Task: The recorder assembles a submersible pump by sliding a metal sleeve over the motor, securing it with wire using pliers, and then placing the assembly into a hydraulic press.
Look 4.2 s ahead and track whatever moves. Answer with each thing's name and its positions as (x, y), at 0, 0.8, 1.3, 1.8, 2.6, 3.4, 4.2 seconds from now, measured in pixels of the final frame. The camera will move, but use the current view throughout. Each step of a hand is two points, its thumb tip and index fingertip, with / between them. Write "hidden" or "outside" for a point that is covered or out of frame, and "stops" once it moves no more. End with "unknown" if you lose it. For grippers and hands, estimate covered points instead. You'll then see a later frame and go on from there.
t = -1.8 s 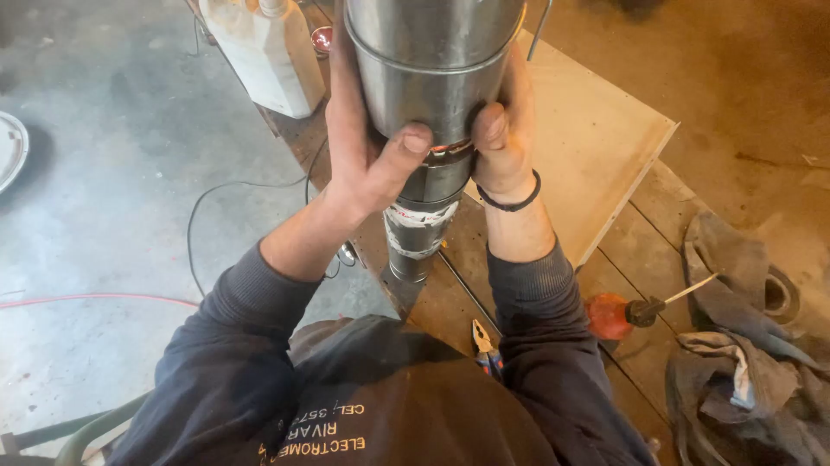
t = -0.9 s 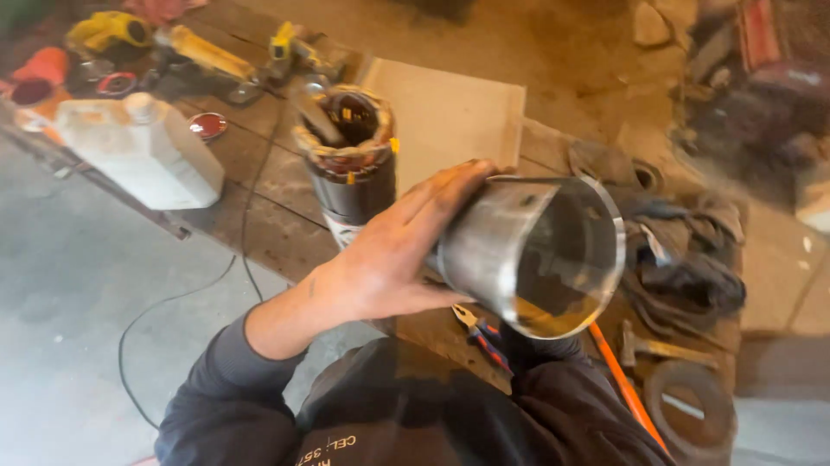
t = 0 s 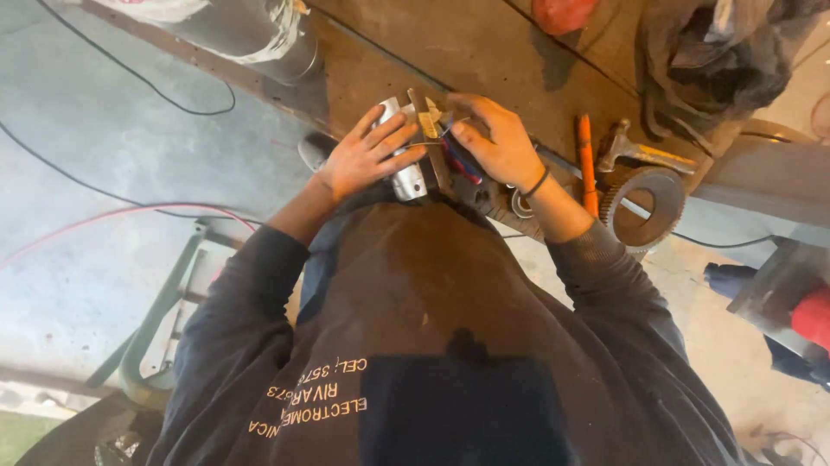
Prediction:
split steel sleeve with wire loop: (399, 153) (411, 160) (407, 148) (396, 139) (393, 142) (392, 163) (368, 149)
left hand: (393, 157)/(423, 147) (440, 185)/(369, 136) (412, 185)/(411, 141) (412, 172)/(402, 132) (425, 168)/(409, 124) (414, 184)/(378, 130) (404, 181)/(374, 129)
right hand: (458, 126)/(457, 96) (329, 112)/(346, 94) (360, 200)/(335, 163) (375, 216)/(339, 174) (373, 208)/(344, 165) (359, 185)/(341, 140) (335, 177)/(325, 138)

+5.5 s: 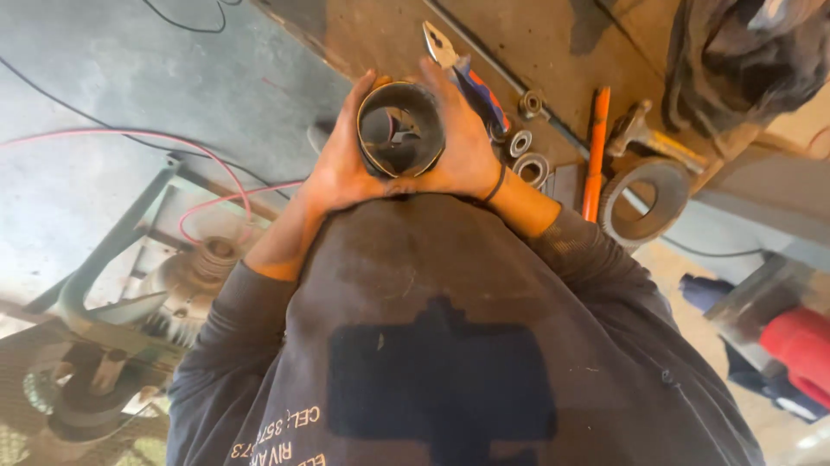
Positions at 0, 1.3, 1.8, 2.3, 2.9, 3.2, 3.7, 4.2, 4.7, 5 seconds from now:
split steel sleeve with wire loop: (399, 129) (401, 151) (332, 111) (321, 117) (237, 105) (209, 142) hidden hidden hidden hidden
left hand: (411, 189)/(370, 75) (414, 183)/(369, 110) (371, 154)/(286, 79) (359, 156)/(271, 84) (283, 143)/(162, 65) (251, 195)/(214, 161) (59, 178)/(237, 356) unknown
right hand: (394, 183)/(440, 50) (422, 200)/(439, 114) (444, 145)/(444, 106) outside (355, 403)/(299, 343) (371, 171)/(337, 117) outside unknown

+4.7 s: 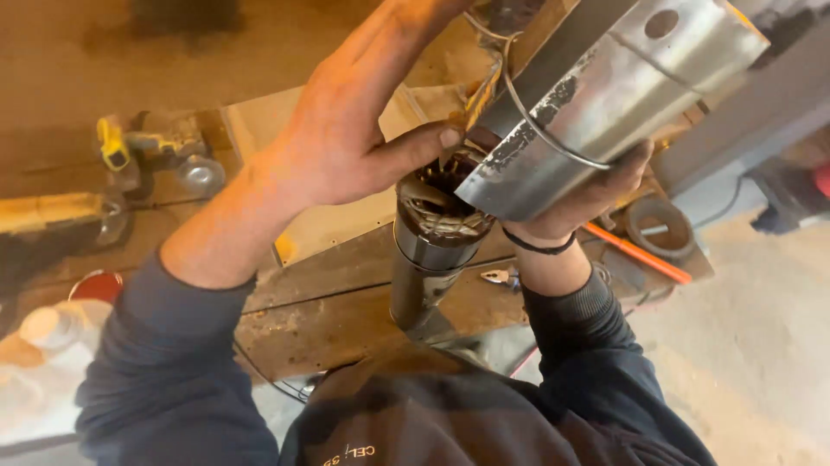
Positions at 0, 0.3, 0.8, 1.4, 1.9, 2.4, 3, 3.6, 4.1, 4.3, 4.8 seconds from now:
split steel sleeve with wire loop: (597, 104) (576, 130) (551, 143) (525, 151) (539, 158) (538, 157) (516, 154) (522, 166) (512, 167) (509, 170) (484, 129)
left hand: (447, 130)/(450, 6) (412, 136)/(462, 62) (384, 137)/(455, 81) (367, 154)/(440, 96) (365, 195)/(438, 103) (398, 234)/(438, 98) (390, 234)/(420, 106) (401, 237)/(428, 111) (394, 234)/(424, 110) (368, 219)/(330, 61) (479, 219)/(382, 47)
right hand: (655, 151)/(597, 67) (643, 175)/(596, 80) (633, 200)/(591, 108) (596, 214)/(570, 107) (602, 230)/(582, 154) (581, 235)/(565, 154) (552, 253)/(542, 145) (563, 254)/(563, 150) (563, 249)/(536, 182) (559, 208)/(526, 179) (523, 232)/(539, 142)

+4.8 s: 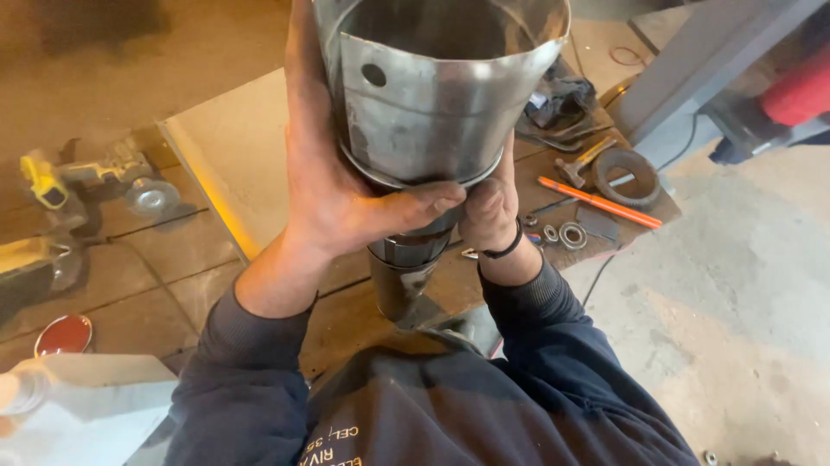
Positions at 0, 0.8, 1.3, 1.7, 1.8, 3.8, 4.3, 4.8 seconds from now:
split steel sleeve with wire loop: (434, 97) (421, 92) (389, 140) (376, 157) (379, 156) (338, 130) (86, 427) (188, 427)
left hand: (444, 194)/(302, 19) (469, 159)/(348, 52) (412, 190)/(215, 187) (380, 182)/(279, 183) (410, 181)/(317, 170) unknown
right hand: (493, 200)/(495, 103) (504, 92)/outside (470, 99)/(365, 36) (434, 105)/(349, 61) (428, 110)/(353, 62) (401, 53)/(356, 25) (466, 172)/(430, 140) (470, 278)/(452, 276)

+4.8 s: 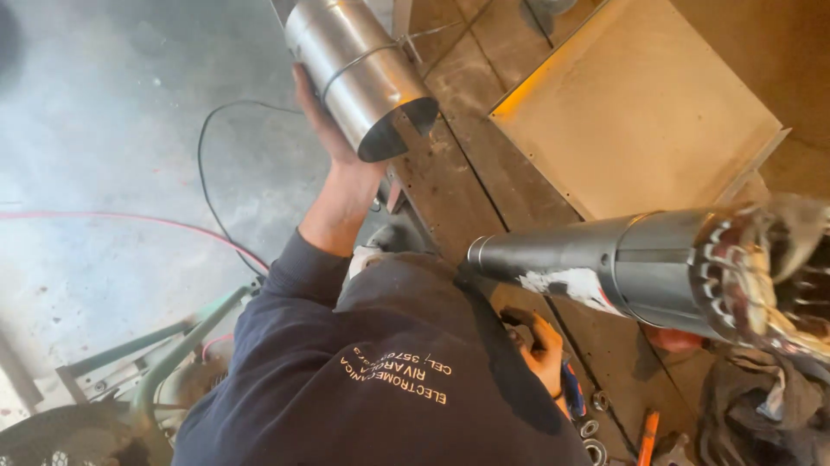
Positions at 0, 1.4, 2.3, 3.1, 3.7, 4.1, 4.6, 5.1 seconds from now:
split steel sleeve with wire loop: (357, 71) (409, 222) outside (450, 407) (547, 401) outside outside outside
left hand: (293, 73)/(347, 35) (388, 182)/(444, 171) outside/(491, 428) (456, 371)/(488, 363) (500, 448)/(578, 344) (606, 430)/(796, 371) (716, 181)/outside (668, 192)/(810, 137)
right hand: (517, 331)/(516, 310) (416, 338)/(441, 313) outside outside (478, 423)/(609, 443) outside outside outside

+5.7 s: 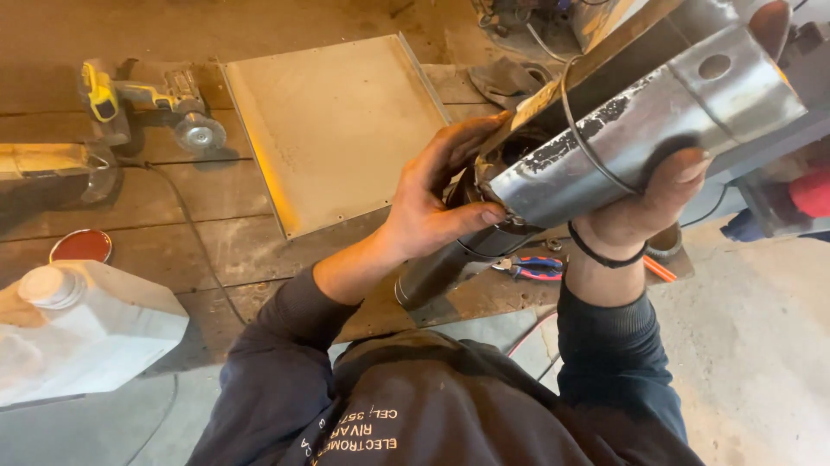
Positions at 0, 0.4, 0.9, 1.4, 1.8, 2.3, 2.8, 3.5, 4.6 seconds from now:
split steel sleeve with wire loop: (629, 110) (627, 117) (630, 123) (634, 116) (629, 121) (618, 125) (632, 115) (534, 186) (505, 200)
left hand: (495, 220)/(486, 124) (483, 214)/(494, 116) (476, 171)/(515, 83) (490, 210)/(517, 98) (516, 239)/(515, 113) (509, 231)/(510, 107) (513, 224)/(512, 102) (525, 219)/(514, 97) (501, 214)/(508, 115)
right hand: (701, 167)/(679, 109) (675, 176)/(743, 108) (644, 206)/(769, 131) (668, 189)/(754, 128) (664, 136)/(737, 51) (642, 120)/(656, 100) (667, 102)/(662, 94) (514, 173)/(562, 132) (538, 161)/(556, 137)

